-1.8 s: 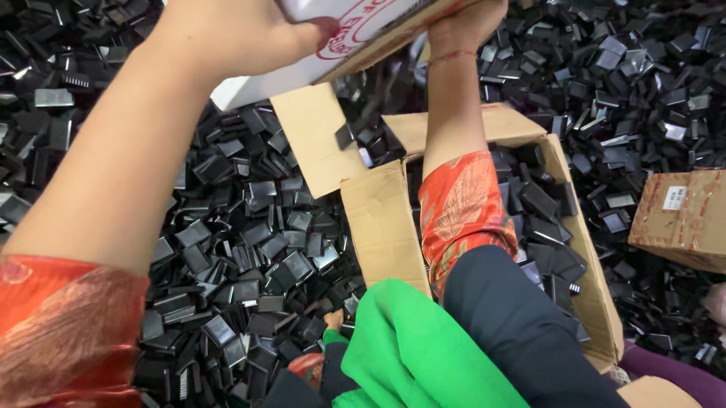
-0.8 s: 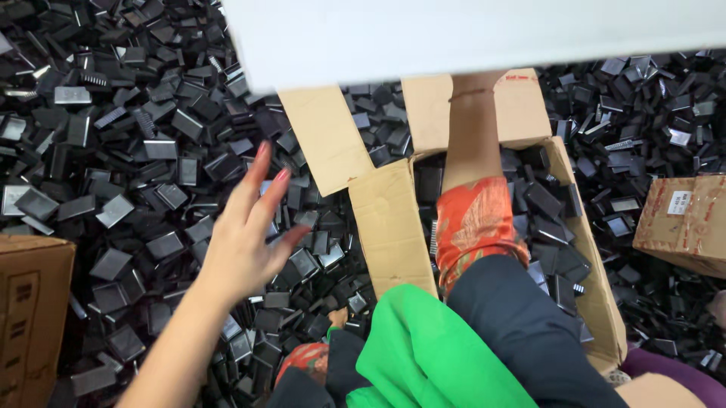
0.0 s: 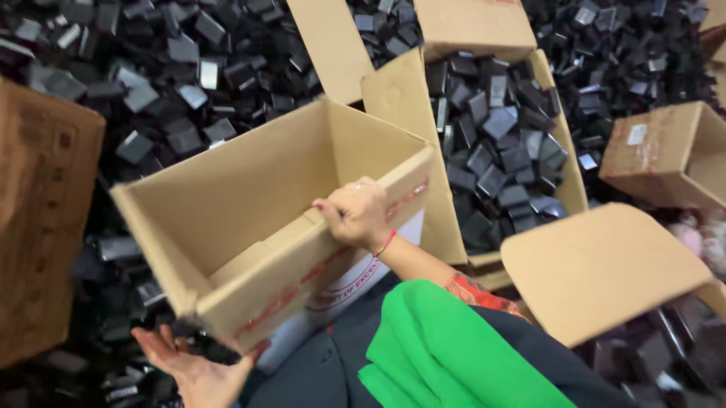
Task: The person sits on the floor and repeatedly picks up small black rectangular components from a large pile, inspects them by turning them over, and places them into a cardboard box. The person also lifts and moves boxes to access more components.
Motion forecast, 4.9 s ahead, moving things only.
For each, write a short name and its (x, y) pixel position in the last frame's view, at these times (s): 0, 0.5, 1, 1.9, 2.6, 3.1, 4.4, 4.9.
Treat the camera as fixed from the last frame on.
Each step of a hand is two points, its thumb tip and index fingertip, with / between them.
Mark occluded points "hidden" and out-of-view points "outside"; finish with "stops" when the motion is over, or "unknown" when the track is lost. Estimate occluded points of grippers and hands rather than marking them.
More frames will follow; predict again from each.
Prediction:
white cardboard box with red tape: (284, 221) (226, 298) (280, 290) (324, 232) (305, 209) (277, 290) hidden hidden
left hand: (261, 338)/(148, 331) outside/(191, 406) (276, 404)/(253, 392) outside (308, 308)/(318, 295) (274, 367)/(287, 344) unknown
right hand: (322, 200)/(332, 210) (296, 318)/(328, 307) (354, 336)/(355, 316) (348, 257)/(349, 245) (376, 170)/(367, 178) (359, 255)/(348, 267) unknown

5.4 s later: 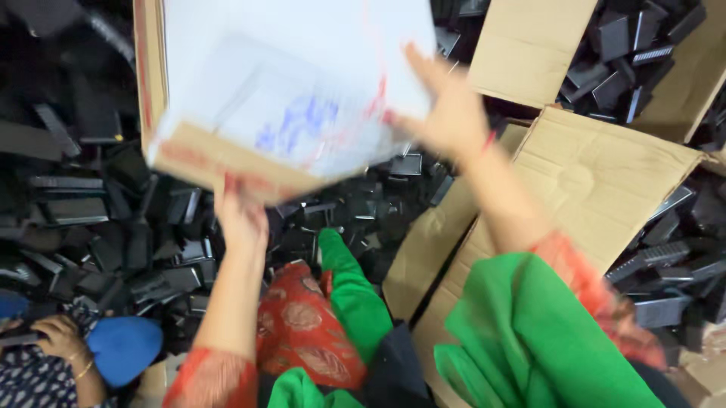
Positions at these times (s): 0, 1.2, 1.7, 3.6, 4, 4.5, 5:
white cardboard box with red tape: (289, 91) hidden (286, 81) (376, 118) (301, 219) (289, 74) (299, 144)

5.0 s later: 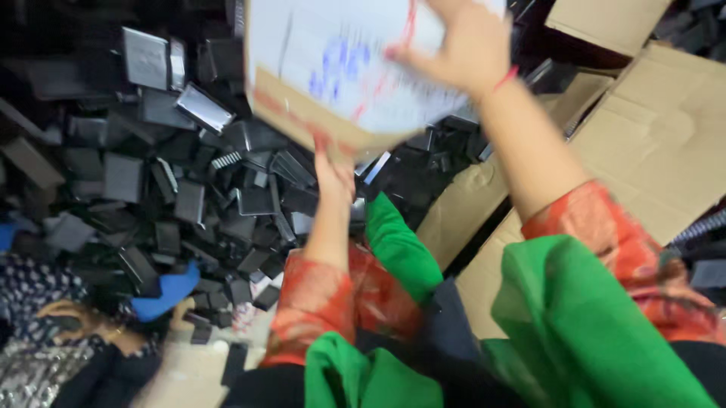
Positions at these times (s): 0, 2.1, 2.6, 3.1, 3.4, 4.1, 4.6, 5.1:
white cardboard box with red tape: (363, 68) (375, 184) (331, 176) (329, 189) (333, 191) (406, 252) (136, 261) (113, 247)
left hand: (307, 126)/(313, 105) (330, 168)/(342, 166) (279, 178)/(300, 166) (280, 181)/(303, 166) (248, 206)/(286, 188) (279, 259)/(294, 229) (228, 307)/(206, 313) outside/(306, 402)

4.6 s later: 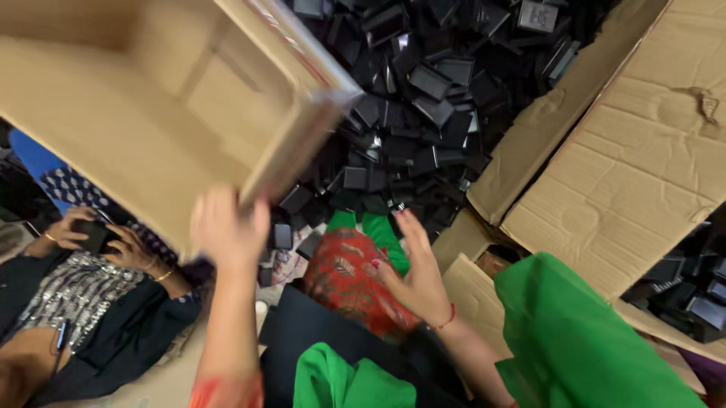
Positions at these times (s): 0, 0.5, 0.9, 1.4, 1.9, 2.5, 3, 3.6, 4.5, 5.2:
white cardboard box with red tape: (176, 102) (241, 119) stops
black plastic case half: hidden hidden hidden hidden hidden hidden hidden (457, 123) (514, 135) (391, 184)
black plastic case half: hidden hidden hidden hidden hidden hidden hidden hidden (357, 124) (380, 157)
left hand: (262, 191)/(239, 190) (341, 377)/(337, 336) (308, 404)/(311, 362) (339, 364)/(350, 326) (372, 334)/(376, 322) (391, 261)/(391, 256) (388, 226)/(391, 214) (394, 191)/(393, 179) (358, 138)/(345, 110) (383, 177)/(379, 133)
right hand: (384, 265)/(404, 217) (409, 360)/(441, 347) (415, 392)/(423, 386) (372, 326)/(374, 322) (383, 172)/(386, 169) (415, 150)/(411, 137) (402, 129)/(398, 113) (463, 126)/(453, 110) (527, 132)/(517, 110) (391, 195)/(389, 176)

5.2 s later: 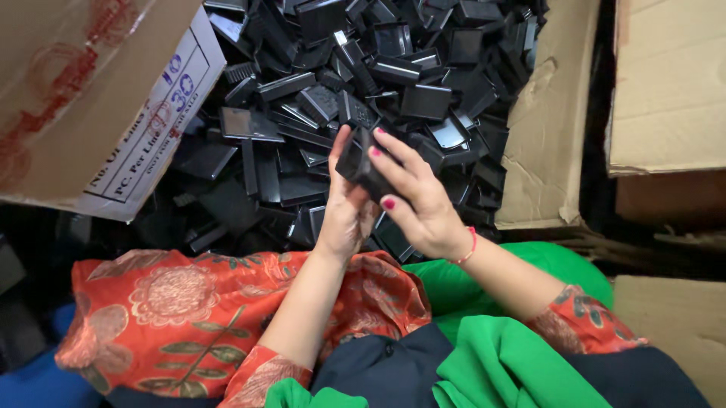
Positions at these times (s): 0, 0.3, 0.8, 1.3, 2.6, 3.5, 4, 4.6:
black plastic case half: (380, 172) (385, 171) (382, 174) (394, 160) hidden hidden hidden hidden
black plastic case half: (353, 159) (358, 175) (353, 172) (357, 165) hidden hidden hidden hidden
black plastic case half: hidden hidden hidden hidden hidden (393, 143) (399, 153) (425, 146)
black plastic case half: hidden hidden hidden hidden hidden (324, 134) (369, 141) (378, 157)
left hand: (364, 181)/(342, 131) (383, 209)/(346, 139) stops
right hand: (387, 199)/(373, 153) (398, 200)/(383, 159) (395, 192)/(377, 156) (409, 176)/(390, 138) (409, 151)/(409, 124) (413, 151)/(421, 102) (398, 184)/(390, 128) (429, 160)/(417, 116)

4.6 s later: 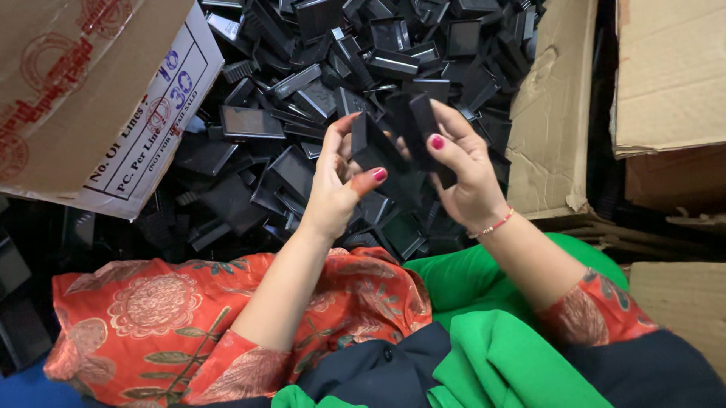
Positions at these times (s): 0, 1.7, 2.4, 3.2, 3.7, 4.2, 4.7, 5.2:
black plastic case half: hidden hidden hidden (408, 106) (433, 101) (405, 122) (408, 133) (396, 137)
black plastic case half: hidden hidden hidden (389, 154) (380, 130) (383, 131) (377, 127) (373, 133)
right hand: (426, 148)/(413, 104) (413, 145)/(415, 116) (412, 158)/(412, 152) (416, 143)/(413, 102) (427, 137)/(430, 90) (418, 160)/(409, 103) (422, 162)/(410, 109) (388, 183)/(395, 118)

